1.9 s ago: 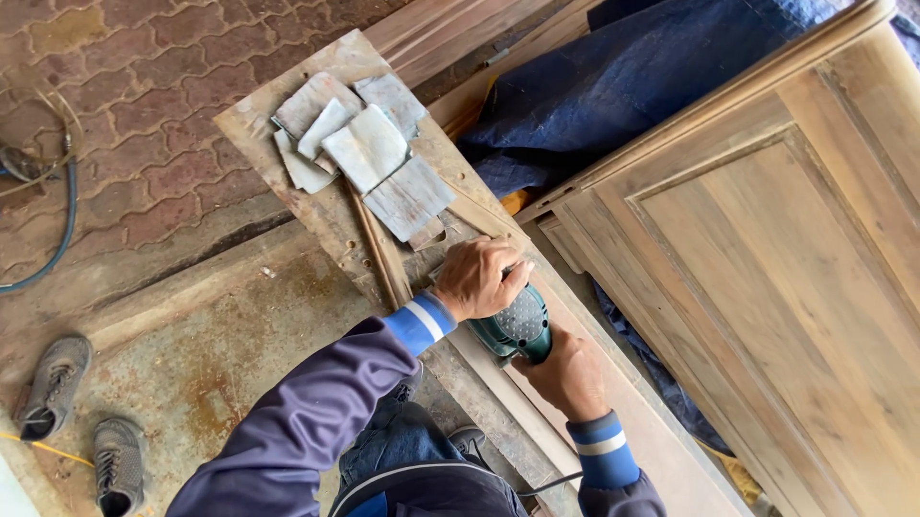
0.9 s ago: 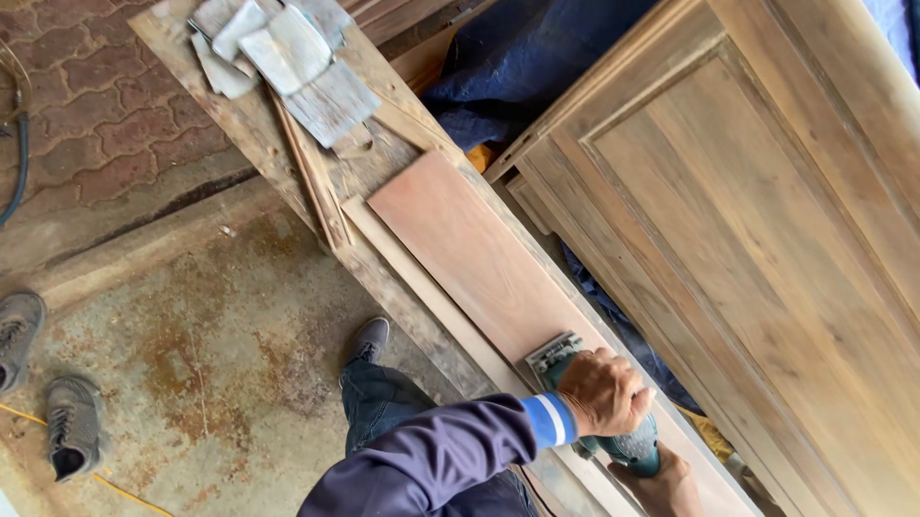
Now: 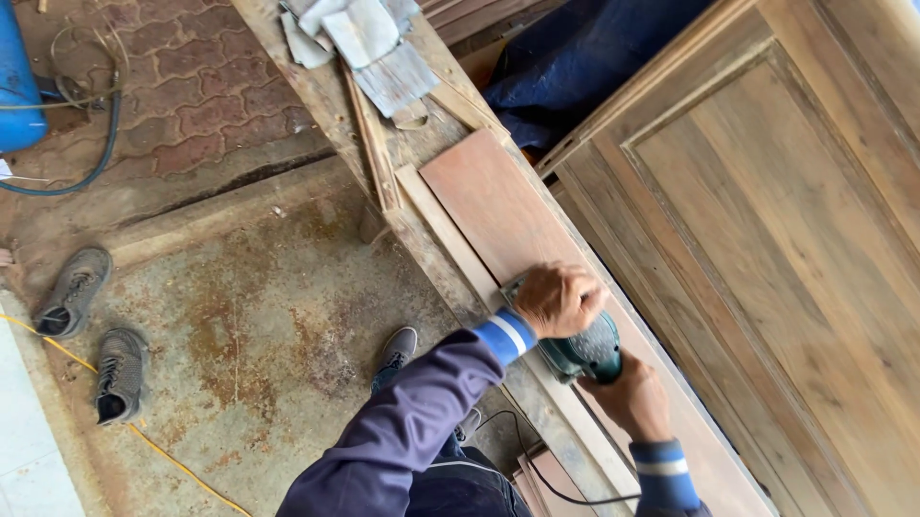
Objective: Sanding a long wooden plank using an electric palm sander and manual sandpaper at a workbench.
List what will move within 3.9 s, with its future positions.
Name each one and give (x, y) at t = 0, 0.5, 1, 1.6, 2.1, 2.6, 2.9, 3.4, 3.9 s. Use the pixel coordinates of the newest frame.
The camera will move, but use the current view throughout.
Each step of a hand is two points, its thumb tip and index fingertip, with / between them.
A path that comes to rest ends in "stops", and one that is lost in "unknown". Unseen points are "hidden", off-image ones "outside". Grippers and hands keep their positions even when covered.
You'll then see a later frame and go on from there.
teal electric palm sander: (582, 345) (494, 213) (583, 281) (781, 491) outside (709, 411) (635, 312) (523, 175) (551, 197)
left hand: (604, 288)/(588, 299) (508, 157)/(492, 169) (600, 226)/(581, 239) (834, 453)/(805, 451) (843, 489)/(811, 479) (749, 362)/(719, 363) (661, 249)/(635, 257) (532, 99)/(511, 127) (568, 121)/(544, 143)
right hand: (580, 381)/(601, 366) (505, 256)/(514, 235) (587, 324)/(594, 305) (755, 516)/(770, 509) outside (699, 445)/(714, 428) (634, 347)/(649, 328) (532, 215)/(545, 191) (554, 236)/(570, 215)

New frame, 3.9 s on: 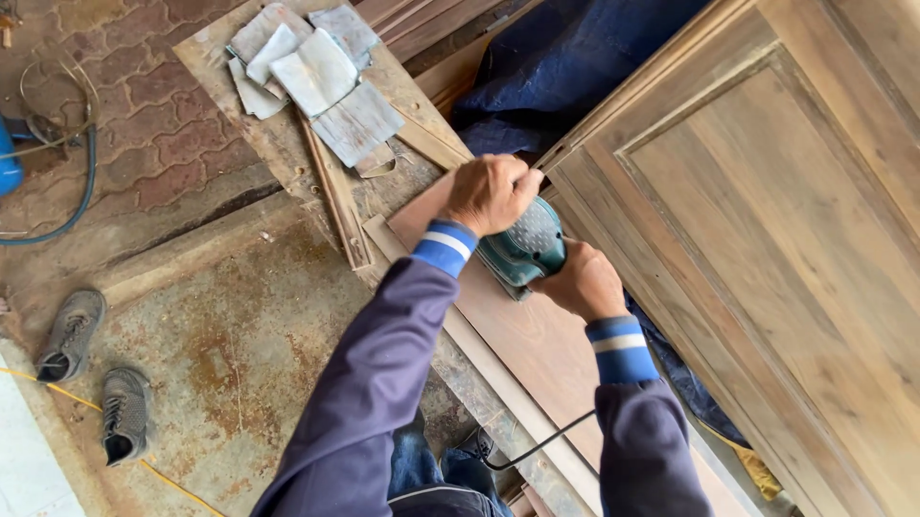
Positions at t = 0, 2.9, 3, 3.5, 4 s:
teal electric palm sander: (525, 244) hidden hidden hidden outside
light blue-grey sandpaper sheet: (358, 124) (358, 124) (377, 138) (427, 197) (492, 326)
left hand: (536, 169)/(515, 190) (326, 158)/(362, 119) (343, 176)/(376, 129) (405, 216)/(427, 203) (445, 311)/(480, 312)

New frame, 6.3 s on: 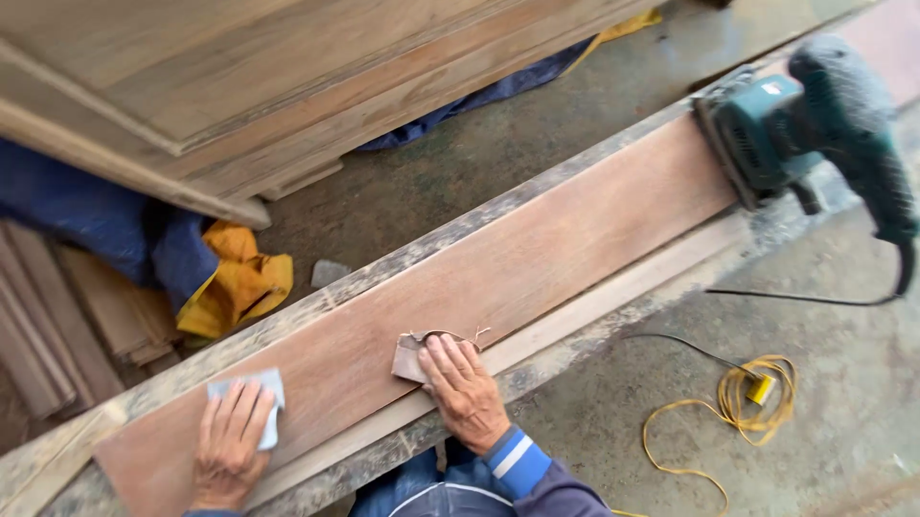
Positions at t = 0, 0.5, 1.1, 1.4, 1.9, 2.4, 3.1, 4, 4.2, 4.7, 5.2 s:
light blue-grey sandpaper sheet: (247, 408) (254, 426) (369, 344) (314, 379) (365, 345) (397, 319) (342, 388) (514, 315) (427, 338) (196, 412) (215, 409)
small folded brown sandpaper: (420, 358) (550, 260) (605, 219) (603, 217) (597, 216) (596, 216) (594, 210) (595, 210) (598, 211) (377, 339) (358, 362)
left hand: (254, 437)/(265, 397) (292, 440)/(279, 404) (379, 373)/(382, 334) (344, 403)/(349, 361) (383, 375)/(393, 332) (413, 353)/(415, 308) (357, 417)/(374, 374) (501, 358)/(523, 320) (425, 369)/(442, 335) (236, 435)/(223, 396) (243, 436)/(228, 396)
right hand: (458, 362)/(453, 332) (523, 295)/(534, 269) (573, 241)/(592, 225) (570, 240)/(593, 223) (566, 239)/(589, 219) (565, 238)/(589, 219) (563, 236)/(585, 214) (564, 234)/(587, 209) (564, 235)/(587, 211) (353, 369)/(352, 333) (338, 391)/(336, 356)

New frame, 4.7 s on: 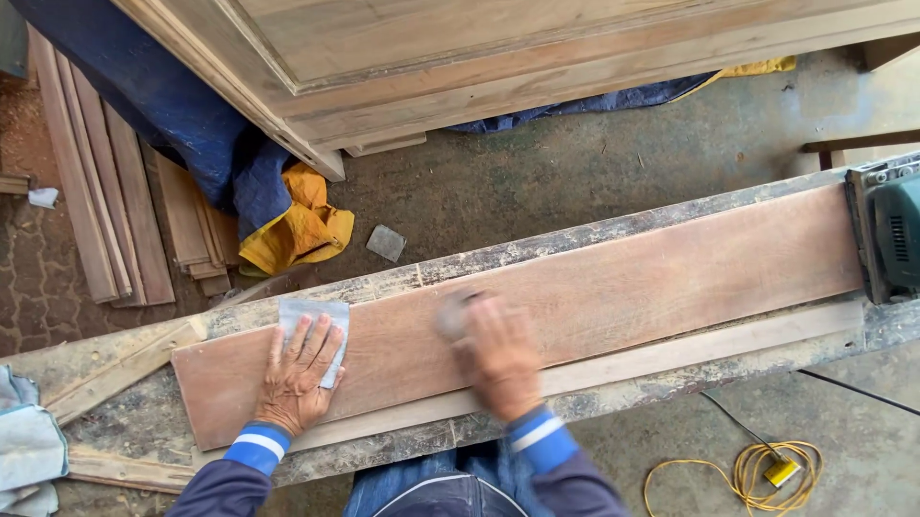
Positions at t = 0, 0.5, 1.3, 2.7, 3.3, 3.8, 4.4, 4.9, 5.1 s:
light blue-grey sandpaper sheet: (313, 337) (325, 340) (265, 355) (363, 341) (510, 298) (513, 298) (513, 296) (407, 331) (405, 331)
small folded brown sandpaper: (463, 316) (419, 340) (559, 278) (504, 303) (577, 272) (624, 248) (646, 218) (639, 226) (511, 264)
left hand: (341, 369)/(339, 331) (345, 372)/(343, 332) (294, 384)/(288, 344) (381, 372)/(381, 329) (523, 333)/(534, 297) (524, 333)/(535, 296) (522, 332)/(535, 295) (423, 365)/(431, 326) (408, 368)/(424, 331)
right hand: (463, 341)/(473, 307) (440, 357)/(449, 324) (533, 294)/(549, 277) (513, 325)/(525, 295) (587, 287)/(601, 257) (626, 267)/(640, 237) (639, 239)/(656, 211) (672, 238)/(648, 219) (538, 273)/(513, 257)

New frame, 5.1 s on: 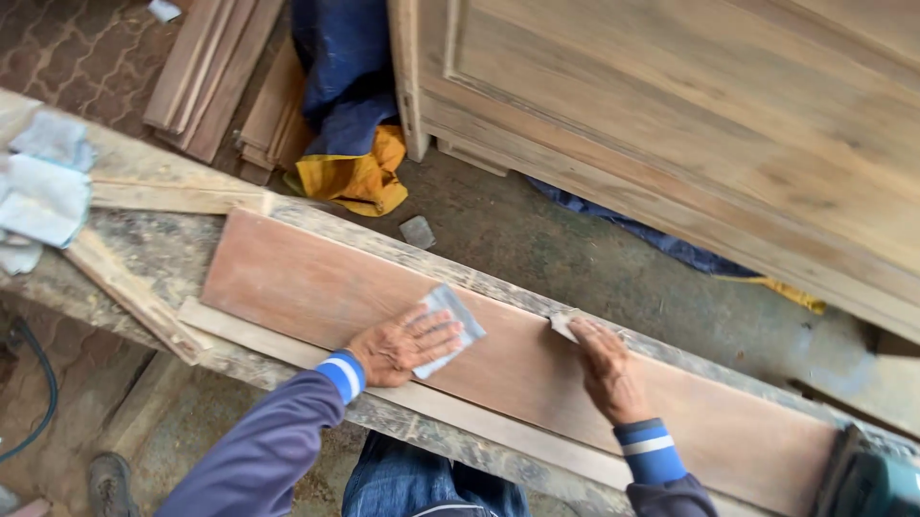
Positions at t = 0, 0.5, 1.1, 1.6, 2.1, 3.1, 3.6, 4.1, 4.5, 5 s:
light blue-grey sandpaper sheet: (443, 329) (459, 344) (452, 325) (452, 306) (455, 309) (445, 309) (434, 295) (409, 278) (480, 368) (621, 441)
small folded brown sandpaper: (568, 329) (360, 251) (359, 243) (662, 340) (654, 343) (764, 458) (456, 434) (310, 371) (711, 477) (746, 458)
left hand: (426, 361)/(460, 339) (434, 372)/(456, 355) (423, 356)/(449, 330) (456, 352)/(478, 314) (461, 350)/(480, 316) (452, 351)/(472, 319) (408, 331)/(450, 314) (388, 313)/(426, 292) (458, 396)/(497, 383) (592, 468)/(648, 462)
right hand: (585, 350)/(574, 324) (378, 272)/(368, 248) (382, 266)/(370, 237) (678, 368)/(668, 341) (683, 383)/(677, 347) (722, 469)/(748, 454) (470, 462)/(468, 428) (336, 408)/(323, 367) (694, 491)/(711, 476) (736, 476)/(756, 458)

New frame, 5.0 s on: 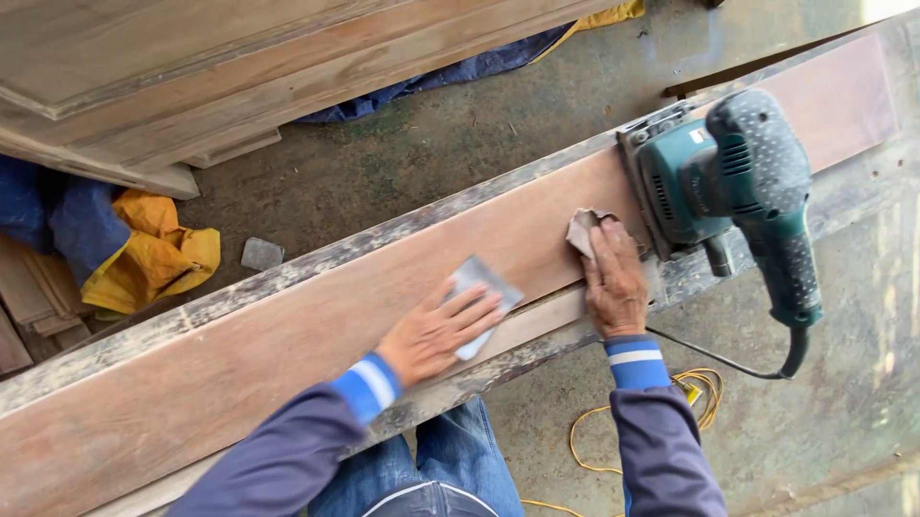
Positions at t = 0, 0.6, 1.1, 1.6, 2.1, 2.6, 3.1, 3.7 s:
light blue-grey sandpaper sheet: (476, 304) (438, 301) (486, 219) (243, 337) (239, 341) (251, 331) (147, 373) (27, 415)
small folded brown sandpaper: (588, 233) (590, 231) (588, 227) (580, 209) (564, 173) (516, 206) (367, 291) (217, 334)
left hand: (469, 346)/(506, 305) (458, 337)/(475, 295) (503, 265)/(513, 216) (296, 357)/(272, 318) (290, 356)/(266, 317) (295, 352)/(273, 313) (201, 388)/(170, 351) (94, 417)/(45, 386)
right hand: (591, 255)/(594, 227) (588, 256)/(593, 228) (586, 255)/(593, 222) (550, 242)/(566, 211) (532, 209)/(540, 182) (493, 252)/(490, 221) (375, 316)/(367, 285) (239, 352)/(214, 324)

